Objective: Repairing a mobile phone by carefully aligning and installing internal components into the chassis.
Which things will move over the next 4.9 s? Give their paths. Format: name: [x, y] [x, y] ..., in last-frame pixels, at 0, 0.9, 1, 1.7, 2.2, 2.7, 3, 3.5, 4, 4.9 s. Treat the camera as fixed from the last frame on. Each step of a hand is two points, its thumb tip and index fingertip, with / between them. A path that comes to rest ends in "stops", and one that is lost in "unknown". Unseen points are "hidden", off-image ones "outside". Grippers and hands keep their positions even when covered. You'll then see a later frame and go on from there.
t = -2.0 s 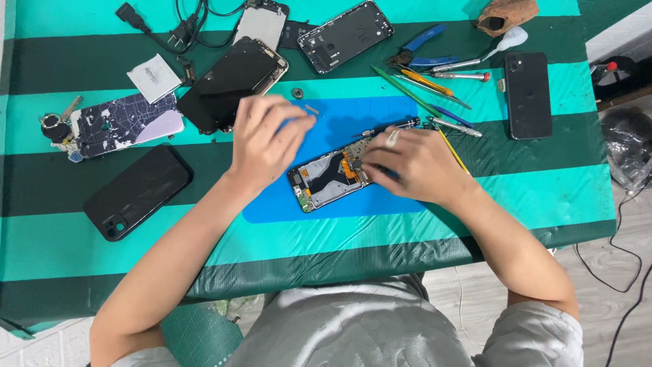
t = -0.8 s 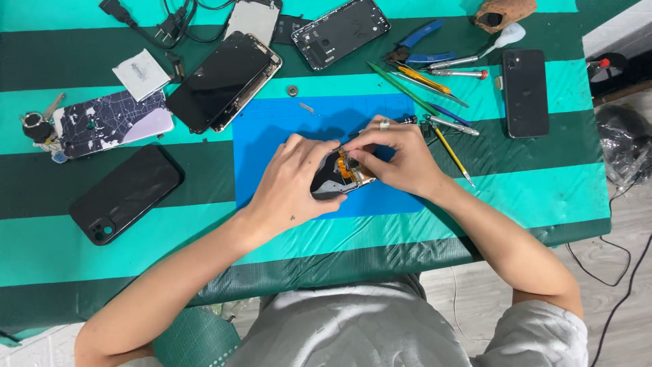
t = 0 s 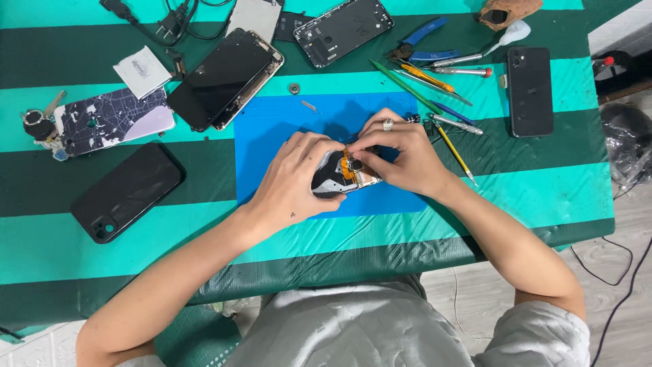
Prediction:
black precision screwdriver: [390, 124] [390, 124] [390, 124] [390, 124] [390, 124] [390, 124] [390, 124] [390, 123] [406, 115] [384, 103]
right hand: [356, 151]/[349, 152] [351, 150]/[348, 149] [349, 148]/[346, 147] [349, 153]/[343, 148] [351, 154]/[349, 153] [378, 128]/[374, 124] [436, 105]/[433, 102] [398, 126]/[400, 117] [394, 117]/[398, 110] [388, 106]/[403, 97]

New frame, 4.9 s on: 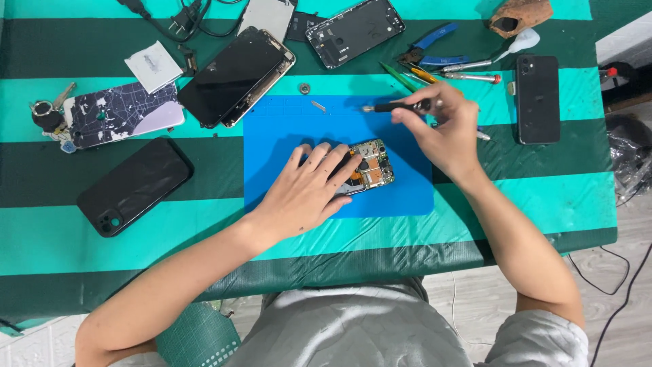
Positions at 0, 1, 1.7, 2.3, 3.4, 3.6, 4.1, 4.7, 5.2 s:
black precision screwdriver: [395, 106] [384, 116] [377, 136] [383, 134] [381, 128] [376, 130] [374, 132] [371, 132] [366, 137]
left hand: [350, 198]/[359, 158] [321, 145]/[319, 125] [328, 146]/[331, 137] [335, 152]/[334, 147] [352, 194]/[351, 152] [352, 193]/[352, 153] [352, 193]/[351, 153] [352, 193]/[347, 162] [352, 192]/[346, 163]
right hand: [397, 110]/[412, 101] [382, 120]/[393, 111] [377, 139]/[386, 129] [383, 134]/[387, 118] [374, 135]/[387, 90] [372, 137]/[379, 95] [368, 139]/[371, 101] [362, 138]/[361, 106] [356, 145]/[350, 112]

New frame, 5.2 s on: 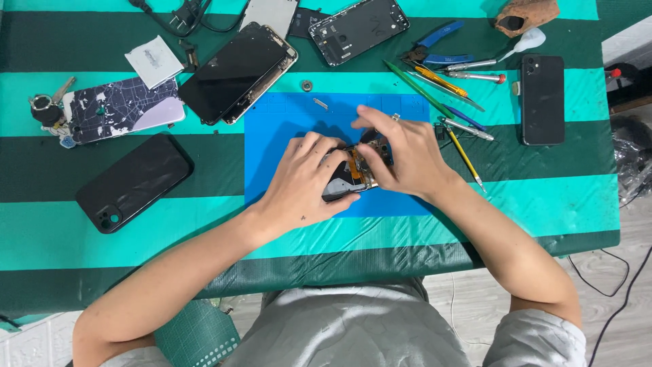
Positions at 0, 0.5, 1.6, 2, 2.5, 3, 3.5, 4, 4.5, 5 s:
black precision screwdriver: [369, 136] [369, 137] [370, 133] [369, 135] [369, 135] [369, 132] [360, 135] [365, 133] [379, 127] [429, 108]
left hand: [353, 191]/[348, 162] [354, 191]/[347, 161] [353, 190]/[347, 160] [354, 192]/[347, 161] [354, 192]/[346, 162] [354, 192]/[349, 154] [353, 192]/[351, 149] [353, 192]/[350, 148] [353, 195]/[352, 150] [349, 191]/[355, 150]
right hand: [359, 143]/[353, 110] [363, 140]/[351, 116] [363, 134]/[354, 112] [360, 136]/[354, 113] [361, 134]/[353, 114] [360, 133]/[355, 109] [357, 138]/[350, 118] [354, 136]/[354, 109] [367, 131]/[380, 91] [416, 112]/[424, 75]

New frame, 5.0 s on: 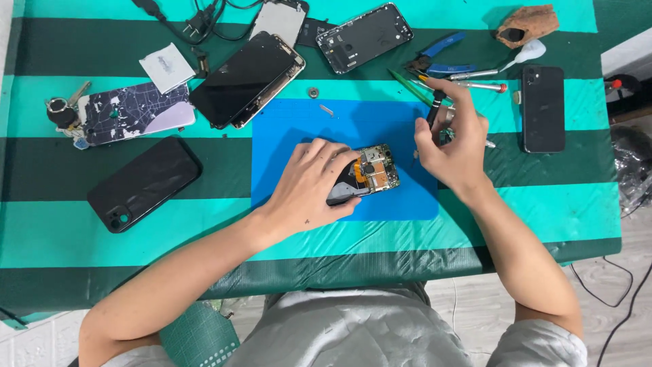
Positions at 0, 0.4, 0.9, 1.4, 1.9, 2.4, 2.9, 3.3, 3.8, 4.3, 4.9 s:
black precision screwdriver: [432, 115] [417, 131] [419, 130] [425, 125] [423, 128] [422, 128] [423, 127] [406, 118] [397, 127] [400, 137] [400, 137]
small silver metal bracket strip: [327, 110] [327, 110] [327, 110] [327, 110] [323, 114] [321, 115] [321, 117] [326, 120] [346, 153] [359, 173] [377, 175]
left hand: [353, 195]/[360, 154] [358, 196]/[371, 171] [358, 203]/[368, 153] [304, 121]/[318, 104] [312, 115]/[314, 114] [313, 105]/[304, 113] [312, 113]/[307, 116] [307, 114]/[313, 125] [332, 144]/[342, 150] [339, 159]/[354, 173] [366, 200]/[360, 182]
right hand: [419, 119]/[428, 84] [414, 138]/[403, 106] [414, 138]/[404, 105] [418, 125]/[427, 91] [415, 126]/[425, 93] [412, 124]/[429, 94] [414, 124]/[431, 92] [404, 130]/[399, 97] [386, 148]/[383, 136] [361, 173]/[361, 173] [388, 175]/[390, 181]

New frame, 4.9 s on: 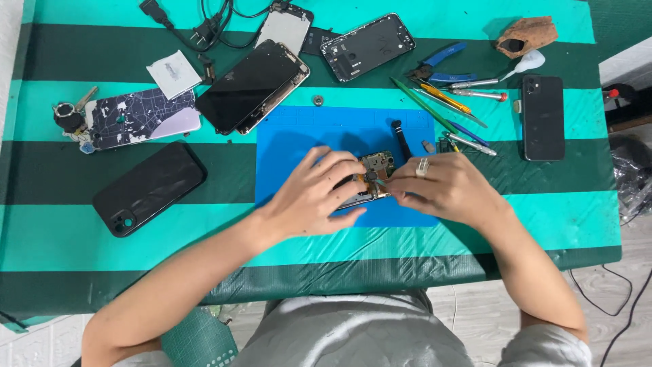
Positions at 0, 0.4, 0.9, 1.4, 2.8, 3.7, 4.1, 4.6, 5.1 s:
small silver metal bracket strip: [380, 182] [376, 188] [373, 189] [373, 194] [371, 189] [376, 191] [377, 188] [377, 184] [375, 190]
right hand: [390, 183]/[393, 189] [378, 201]/[380, 201] [379, 196]/[380, 200] [377, 199]/[379, 203] [376, 197]/[373, 191] [377, 194]/[369, 185] [377, 190]/[373, 188] [386, 183]/[386, 184] [385, 192]/[383, 195]

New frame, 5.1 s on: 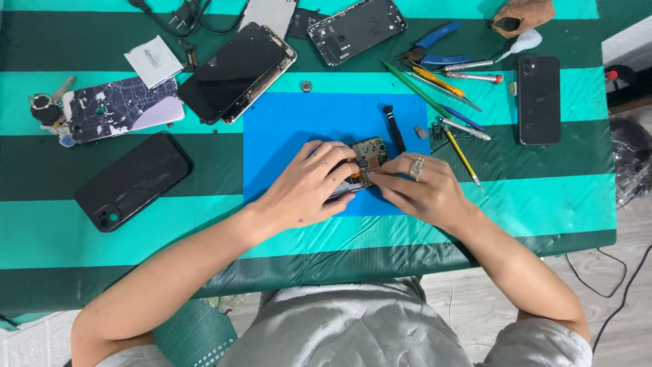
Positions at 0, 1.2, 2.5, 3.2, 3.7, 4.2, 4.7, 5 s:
left hand: [353, 191]/[355, 171] [352, 192]/[359, 176] [352, 192]/[360, 175] [353, 192]/[360, 177] [352, 191]/[359, 179] [352, 193]/[362, 178] [356, 199]/[354, 187] [356, 190]/[359, 180]
right hand: [376, 180]/[374, 183] [368, 185]/[373, 191] [375, 184]/[370, 187] [372, 183]/[369, 185] [374, 180]/[371, 183] [420, 139]/[417, 133] [400, 146]/[403, 140] [396, 147]/[401, 134]

